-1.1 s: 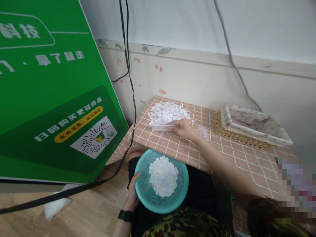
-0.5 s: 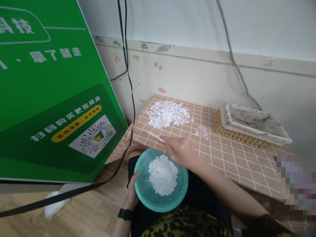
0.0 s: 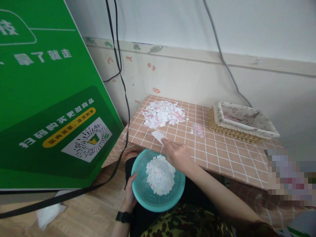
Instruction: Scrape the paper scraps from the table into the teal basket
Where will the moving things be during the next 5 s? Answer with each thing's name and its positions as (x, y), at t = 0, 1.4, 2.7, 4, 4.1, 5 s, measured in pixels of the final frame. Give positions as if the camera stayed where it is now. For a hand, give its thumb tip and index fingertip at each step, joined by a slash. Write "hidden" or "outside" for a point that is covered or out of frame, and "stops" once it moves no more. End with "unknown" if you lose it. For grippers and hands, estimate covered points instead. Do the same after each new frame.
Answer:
white flat scraper: (160, 137) (207, 136) (202, 141) (198, 133) (205, 133) (192, 129)
right hand: (169, 148)/(162, 140) (214, 135)/(209, 131) (209, 142)/(204, 138) (203, 133)/(201, 129) (211, 133)/(209, 130) (199, 133)/(195, 128)

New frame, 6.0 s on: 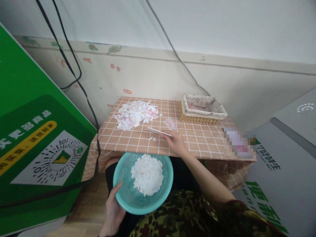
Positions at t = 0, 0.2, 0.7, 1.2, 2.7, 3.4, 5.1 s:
white flat scraper: (160, 132) (154, 140) (153, 151) (155, 139) (147, 122) (147, 123) (155, 120)
left hand: (123, 184)/(125, 177) (124, 185)/(126, 176) (118, 182)/(125, 175) (118, 183)/(123, 177) (116, 185)/(119, 183) stops
right hand: (163, 135)/(159, 132) (161, 143)/(155, 140) (158, 152)/(153, 150) (159, 140)/(158, 140) (149, 119)/(152, 119) (149, 120)/(150, 119) (156, 116)/(157, 116)

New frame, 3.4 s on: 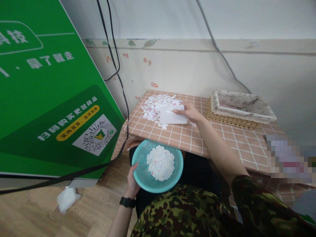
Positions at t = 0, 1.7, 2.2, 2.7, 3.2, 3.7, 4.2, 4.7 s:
white flat scraper: (173, 115) (180, 113) (179, 114) (183, 119) (187, 124) (180, 123) (178, 117) (177, 122)
right hand: (176, 112)/(176, 112) (182, 109)/(183, 109) (183, 110)/(185, 113) unknown

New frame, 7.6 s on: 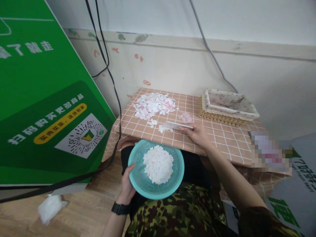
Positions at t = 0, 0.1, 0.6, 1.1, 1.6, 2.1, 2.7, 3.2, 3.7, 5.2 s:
white flat scraper: (179, 126) (181, 124) (188, 126) (185, 129) (183, 130) (187, 127) (193, 124) (178, 126) (169, 121) (165, 120)
right hand: (183, 128)/(180, 127) (185, 126)/(183, 125) (191, 127)/(190, 128) (189, 130)/(187, 130) (188, 131)/(186, 131) (191, 128)/(189, 128) (195, 126)/(195, 125) (181, 129)/(179, 127) (173, 121)/(172, 123) (169, 122)/(167, 121)

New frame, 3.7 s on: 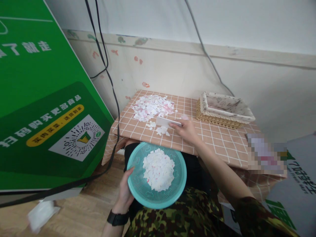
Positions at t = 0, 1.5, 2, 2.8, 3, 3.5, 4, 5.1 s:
white flat scraper: (168, 123) (164, 122) (163, 121) (163, 119) (167, 118) (182, 122) (173, 129) (180, 135)
right hand: (172, 123)/(171, 126) (169, 124)/(166, 123) (166, 121)/(164, 121) (165, 118)/(167, 122) (169, 117)/(170, 119) (184, 122)/(184, 121) (178, 132)/(174, 128) (184, 139)/(180, 135)

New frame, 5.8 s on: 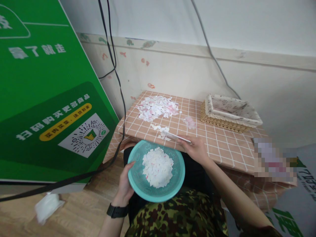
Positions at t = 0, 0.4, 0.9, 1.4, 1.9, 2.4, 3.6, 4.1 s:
white flat scraper: (176, 138) (179, 132) (174, 135) (174, 132) (181, 134) (173, 134) (177, 130) (173, 129)
right hand: (180, 141)/(175, 138) (181, 135)/(178, 132) (179, 137)/(175, 135) (177, 133)/(177, 136) (184, 133)/(185, 135) (178, 133)/(178, 134) (182, 128)/(183, 130) (178, 129)/(178, 130)

